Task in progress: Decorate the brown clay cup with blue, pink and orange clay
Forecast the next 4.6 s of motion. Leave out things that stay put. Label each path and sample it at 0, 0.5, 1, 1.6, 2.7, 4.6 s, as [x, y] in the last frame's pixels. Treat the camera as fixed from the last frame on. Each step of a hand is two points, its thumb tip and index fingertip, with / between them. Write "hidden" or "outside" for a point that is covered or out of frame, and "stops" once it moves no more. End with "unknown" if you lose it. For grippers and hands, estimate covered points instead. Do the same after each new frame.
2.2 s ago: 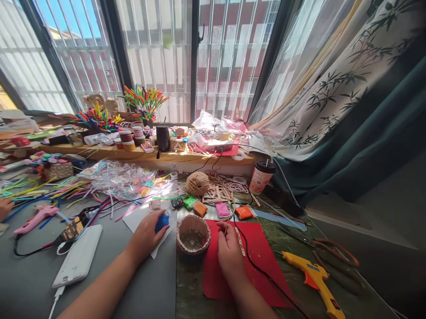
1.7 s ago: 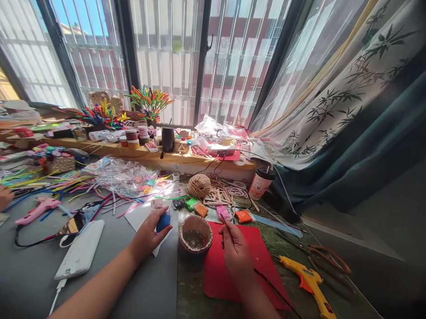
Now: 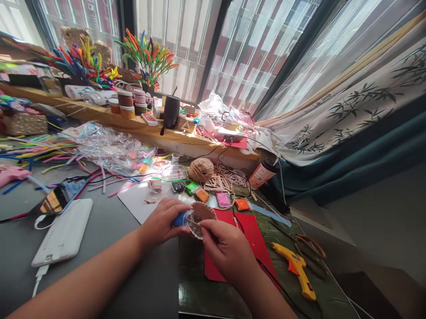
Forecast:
brown clay cup: [203, 218] [203, 218] [203, 218] [203, 218] [201, 216] [208, 210]
blue clay packet: [181, 219] [181, 220] [178, 218] [183, 217] [165, 199] [165, 199]
wooden craft stick: [195, 223] [193, 229] [188, 234] [196, 229] [240, 229] [228, 198]
left hand: [189, 232]/[193, 209] [186, 233]/[191, 211] [182, 228]/[188, 211] [182, 226]/[189, 211] [200, 233]/[193, 224] [200, 203]/[207, 206]
right hand: [204, 228]/[195, 230] [196, 231]/[194, 240] [193, 237]/[193, 245] [203, 229]/[201, 233] [247, 237]/[235, 234] [230, 199]/[220, 198]

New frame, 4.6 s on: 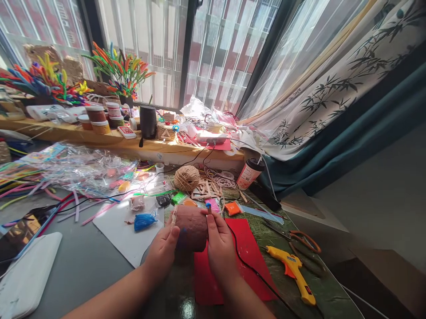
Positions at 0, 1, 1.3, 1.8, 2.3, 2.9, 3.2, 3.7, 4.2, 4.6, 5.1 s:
brown clay cup: [190, 228] [188, 223] [190, 223] [193, 230] [194, 230] [194, 235] [193, 234] [195, 234] [196, 236] [196, 239] [192, 239]
wooden craft stick: [210, 212] [187, 243] [186, 240] [185, 251] [190, 250] [211, 244] [207, 246] [220, 239] [225, 237] [219, 241] [218, 241]
left hand: [179, 223]/[190, 222] [185, 226]/[187, 227] [185, 223]/[187, 232] [178, 219]/[189, 231] [195, 228]/[193, 231] [190, 225]/[195, 230] [192, 225]/[189, 237] [193, 231]/[195, 229] [189, 228]/[196, 230] [191, 229]/[196, 237] [185, 223]/[179, 242]
right hand: [211, 214]/[203, 212] [188, 240]/[187, 256] [186, 242]/[183, 258] [190, 255]/[187, 271] [195, 255]/[188, 265] [207, 247]/[201, 252] [204, 251]/[197, 256] [212, 246]/[209, 249] [217, 241]/[217, 243] [212, 246]/[210, 248] [211, 246]/[210, 252]

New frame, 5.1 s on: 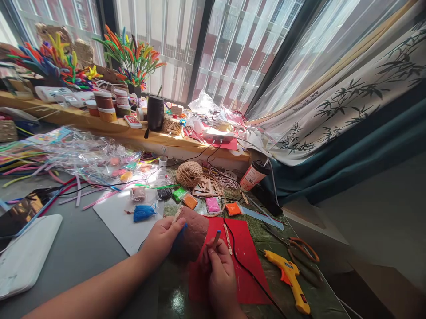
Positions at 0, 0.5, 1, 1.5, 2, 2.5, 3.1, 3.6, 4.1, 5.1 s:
brown clay cup: [190, 235] [192, 234] [193, 231] [191, 230] [190, 231] [189, 229] [189, 230] [191, 229] [190, 228] [187, 223]
wooden craft stick: [216, 240] [216, 240] [211, 228] [210, 227] [208, 228] [211, 232] [214, 234] [214, 234] [210, 227] hidden
left hand: [185, 218]/[177, 236] [188, 219]/[182, 236] [189, 225]/[189, 240] [187, 232]/[187, 250] [186, 232]/[186, 252] [189, 243]/[192, 254] [189, 243]/[194, 257] [189, 242]/[191, 258] [194, 243]/[194, 255] [196, 242]/[192, 250]
right hand: [209, 244]/[207, 250] [212, 244]/[208, 243] [198, 231]/[200, 219] [194, 229]/[195, 221] [188, 233]/[195, 224] [195, 226]/[198, 229] [197, 228]/[200, 231] [199, 226]/[204, 225] [204, 221]/[204, 219] [204, 214]/[200, 212]

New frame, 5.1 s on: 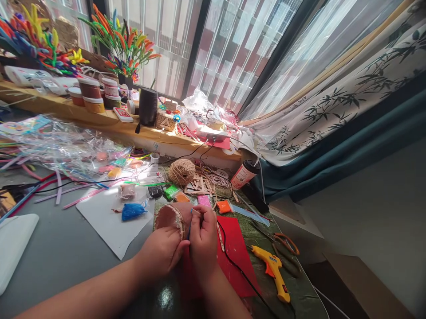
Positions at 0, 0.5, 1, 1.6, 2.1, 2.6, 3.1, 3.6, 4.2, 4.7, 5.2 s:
brown clay cup: [178, 222] [178, 224] [179, 226] [178, 233] [183, 233] [183, 234] [181, 234] [184, 233] [186, 233] [180, 233] [175, 222]
left hand: [188, 240]/[183, 248] [167, 208]/[176, 217] [176, 215]/[179, 217] [164, 206]/[175, 219] [176, 214]/[177, 230] [175, 222]/[182, 235] [177, 223]/[187, 225] [186, 235]/[190, 219] [189, 240]/[192, 221] [178, 225]/[185, 217] [178, 212]/[180, 204]
right hand: [196, 212]/[192, 210] [204, 212]/[196, 212] [202, 212]/[194, 215] [203, 216]/[199, 218] [205, 217]/[200, 217] [207, 217]/[201, 219] [203, 214]/[198, 219] [201, 213]/[195, 218] [201, 212]/[195, 217] [200, 213]/[193, 216] [195, 223]/[190, 222]

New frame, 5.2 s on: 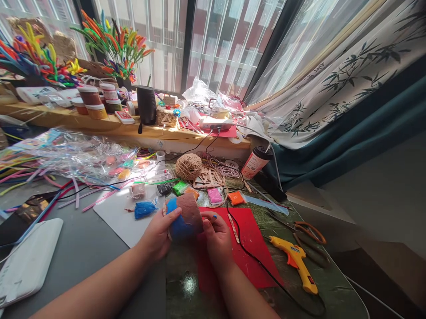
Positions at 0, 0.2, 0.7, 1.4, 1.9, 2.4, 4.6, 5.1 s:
brown clay cup: [184, 218] [182, 216] [188, 220] [188, 220] [189, 221] [192, 224] [191, 228] [191, 247]
wooden craft stick: [210, 217] [207, 221] [211, 221] [212, 225] [221, 215] [220, 214] [224, 209] [213, 214]
left hand: [186, 207]/[188, 200] [188, 209]/[188, 200] [186, 213]/[189, 203] [188, 218]/[188, 206] [198, 238]/[200, 232] [197, 239]/[197, 244] [173, 212]/[186, 220] unknown
right hand: [204, 218]/[200, 217] [201, 222]/[199, 218] [188, 229]/[204, 223] [189, 228]/[202, 224] [200, 227]/[208, 206] [197, 222]/[205, 205] [219, 210]/[205, 214] [209, 212]/[197, 212]

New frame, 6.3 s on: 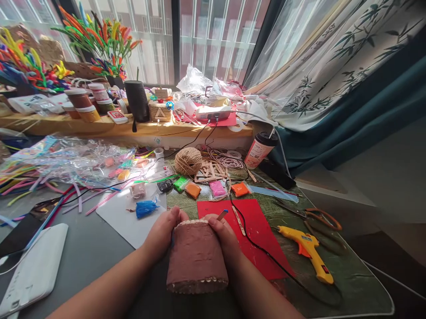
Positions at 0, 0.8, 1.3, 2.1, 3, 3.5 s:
brown clay cup: [196, 257] [194, 256] [191, 263] [194, 273] [203, 255] [218, 247]
wooden craft stick: [222, 214] [218, 216] [213, 224] [209, 230] hidden hidden
left hand: [181, 203]/[185, 228] [185, 204]/[186, 228] [181, 203]/[186, 232] [199, 218]/[191, 244] [178, 207]/[183, 231] [194, 233]/[204, 236]
right hand: [208, 217]/[209, 233] [202, 220]/[208, 235] [196, 226]/[205, 239] [194, 232]/[206, 245] [216, 206]/[213, 229] unknown

